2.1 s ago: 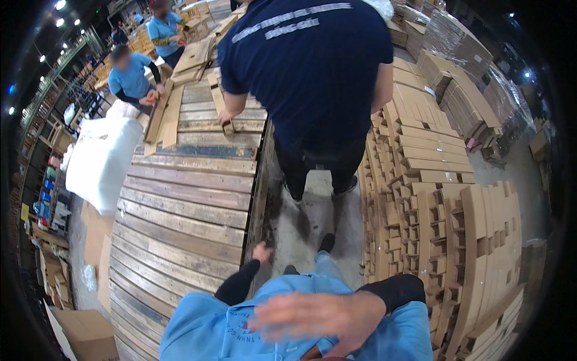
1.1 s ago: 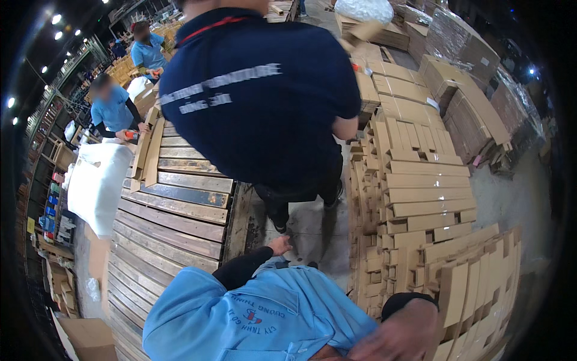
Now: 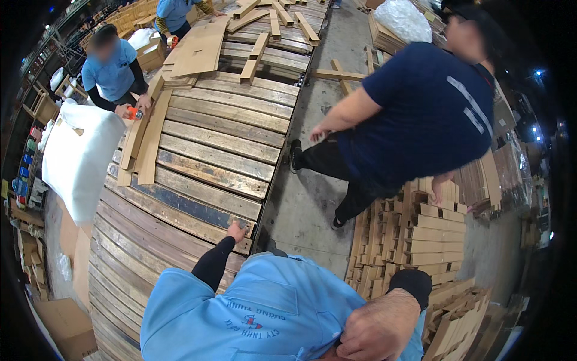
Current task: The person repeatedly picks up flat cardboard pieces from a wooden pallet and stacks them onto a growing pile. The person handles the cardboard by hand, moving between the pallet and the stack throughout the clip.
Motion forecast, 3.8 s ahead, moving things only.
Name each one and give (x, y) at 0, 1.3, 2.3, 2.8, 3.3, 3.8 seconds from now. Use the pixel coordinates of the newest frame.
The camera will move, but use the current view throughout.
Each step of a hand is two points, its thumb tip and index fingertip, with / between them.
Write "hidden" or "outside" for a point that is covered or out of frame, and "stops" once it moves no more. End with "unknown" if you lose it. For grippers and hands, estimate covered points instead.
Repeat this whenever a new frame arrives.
left hand: (247, 230)/(240, 222) (262, 218)/(256, 214) (279, 176)/(272, 176) (261, 121)/(254, 122) (266, 156)/(259, 159) (277, 130)/(267, 129)
right hand: outside (440, 256)/(427, 240) (404, 104)/(391, 99) (364, 38)/(352, 41) (363, 15)/(343, 35) (400, 45)/(381, 50)

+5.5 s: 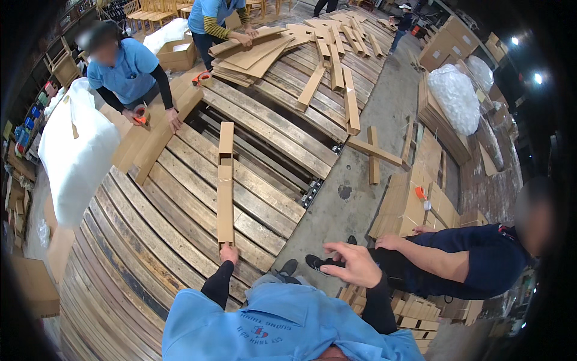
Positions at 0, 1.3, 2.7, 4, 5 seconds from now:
left hand: (236, 245)/(230, 245) (271, 245)/(260, 235) (285, 236)/(278, 231) (273, 228)/(264, 221) (275, 227)/(266, 221)
right hand: (326, 270)/(328, 249) (333, 233)/(340, 193) (340, 225)/(344, 203) (315, 239)/(316, 225) (317, 231)/(316, 218)

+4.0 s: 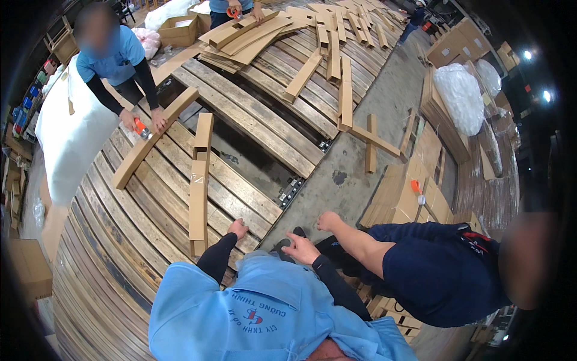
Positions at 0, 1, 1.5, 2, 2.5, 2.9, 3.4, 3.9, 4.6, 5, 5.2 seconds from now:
folded cardboard tube with notch: (153, 135) (153, 135) (153, 135) (153, 135) (153, 135) (153, 135) (245, 245) (254, 172) (287, 145) (219, 155) (214, 195)
left hand: (248, 228)/(240, 220) (249, 227)/(241, 220) (230, 218)/(221, 212) (349, 150)/(358, 133) (451, 181)/(481, 190) (261, 179)/(242, 168) (256, 248)/(241, 245) (254, 168)/(240, 155) (265, 203)/(260, 193) (253, 180)/(253, 172) (247, 203)/(245, 195)
right hand: (283, 249)/(286, 233) (286, 241)/(288, 225) (290, 240)/(292, 226) (276, 226)/(276, 209) (326, 239)/(329, 230) (328, 252)/(330, 243) (307, 216)/(307, 206) (252, 227)/(261, 200) (280, 169)/(286, 154) (288, 202)/(297, 171) (304, 211)/(316, 183)

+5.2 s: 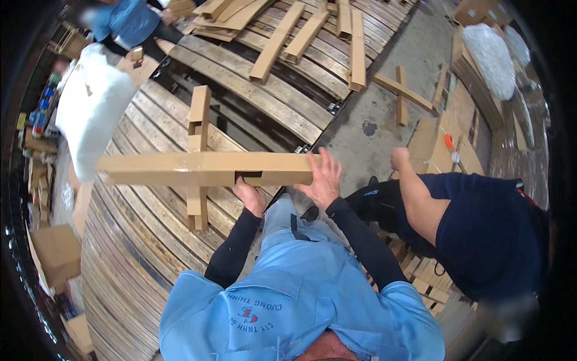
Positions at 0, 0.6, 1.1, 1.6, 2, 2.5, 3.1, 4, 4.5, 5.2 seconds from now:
folded cardboard tube with notch: (197, 149) (197, 149) (197, 149) (200, 159) (223, 162) (226, 165) (239, 157) (328, 69) (348, 55) (341, 51)
folded cardboard tube with notch: (207, 169) (235, 186) (217, 152) (217, 179) (235, 188) (243, 185) (259, 173) (342, 92) (359, 73) (360, 66)
folded cardboard tube with notch: (358, 50) (358, 50) (358, 50) (358, 50) (358, 50) (358, 50) (365, 52) (396, 52) (408, 43) (388, 28)
left hand: (240, 175)/(239, 166) (237, 175)/(251, 169) (215, 142)/(203, 139) (210, 163)/(204, 151) (229, 174)/(223, 161) (234, 187)/(232, 183) (255, 176)/(252, 175) (349, 72)/(346, 66) (369, 45)/(364, 43) (374, 39)/(370, 37)
right hand: (300, 184)/(313, 151) (289, 197)/(294, 178) (302, 180)/(311, 170) (305, 191)/(314, 182) (318, 182)/(327, 176) (351, 122)/(368, 121) (350, 96)/(361, 90) (392, 108)/(391, 95) (406, 89)/(403, 80) (392, 42)/(386, 37)

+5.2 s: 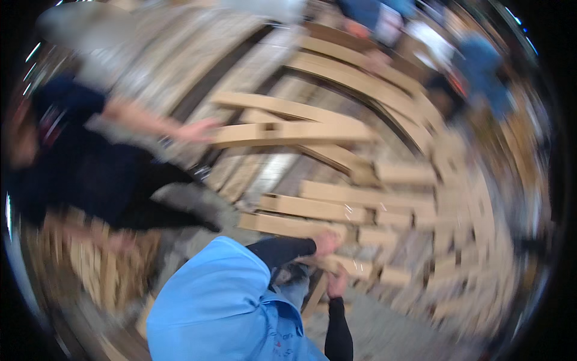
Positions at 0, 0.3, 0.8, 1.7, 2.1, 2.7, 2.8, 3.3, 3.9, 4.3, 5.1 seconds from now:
folded cardboard tube with notch: (329, 212) (329, 212) (329, 212) (329, 212) (340, 205) (332, 224) (331, 225) (347, 231) (350, 233) (341, 238) (328, 240)
folded cardboard tube with notch: (302, 230) (320, 227) (314, 231) (333, 228) (343, 225) (336, 246) (335, 247) (347, 248) (348, 250) (340, 255) (340, 259)
folded cardboard tube with notch: (347, 265) (337, 258) (324, 256) (349, 253) (352, 244) (346, 263) (347, 264) (348, 263) (347, 264) (340, 269) (355, 271)
folded cardboard tube with notch: (406, 173) (406, 173) (406, 173) (406, 173) (406, 173) (406, 173) (406, 173) (406, 173) (406, 173) (406, 173) (429, 188)
left hand: (330, 244)/(334, 238) (275, 243)/(269, 234) (262, 276)/(250, 268) (258, 208)/(243, 202) (265, 208)/(255, 201) (268, 212)/(256, 204) (273, 212)/(259, 202) (280, 211)/(274, 206) (281, 227)/(273, 214) (364, 213)/(366, 204) (389, 187)/(398, 174)
right hand: (328, 272)/(340, 263) (380, 266)/(386, 253) (365, 257)/(371, 246) (374, 238)/(371, 222) (373, 236)/(375, 228) (359, 258)/(362, 240) (359, 259)/(362, 239) (366, 262)/(367, 240) (373, 262)/(371, 243) (364, 268)/(364, 250) (361, 264)/(362, 250)

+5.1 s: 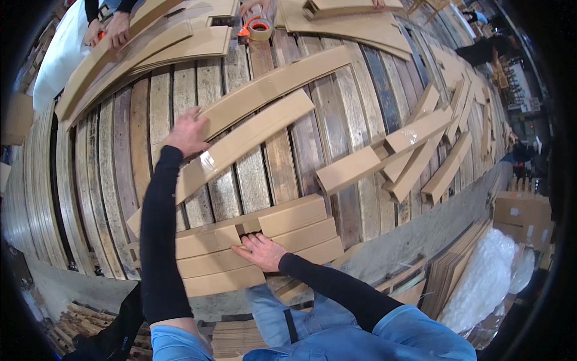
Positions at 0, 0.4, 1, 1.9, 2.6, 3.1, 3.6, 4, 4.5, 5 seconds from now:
folded cardboard tube with notch: (230, 234) (234, 232) (225, 233) (230, 232) (240, 235) (259, 259) (187, 328) (150, 349) (121, 355) outside
folded cardboard tube with notch: (236, 259) (239, 256) (235, 255) (238, 255) (249, 259) (268, 271) (201, 339) outside outside outside
folded cardboard tube with notch: (242, 278) (244, 276) (245, 275) (244, 276) (255, 281) (278, 284) (217, 357) outside outside outside
folded cardboard tube with notch: (221, 155) (221, 155) (233, 174) (192, 181) (153, 350) (253, 324) outside outside outside outside
folded cardboard tube with notch: (252, 95) (213, 136) (195, 158) (194, 136) (194, 136) (194, 136) (194, 136) hidden hidden hidden
left hand: (205, 145)/(201, 121) (160, 188)/(159, 166) (203, 205)/(195, 179) (157, 204)/(159, 196) outside outside outside outside outside outside
right hand: (252, 256)/(235, 244) (252, 260)/(236, 243) (257, 257)/(238, 241) (257, 255)/(237, 242) (275, 264)/(251, 240) (307, 266)/(281, 237) (218, 331)/(187, 324) (168, 357)/(146, 351) outside/(122, 360) outside

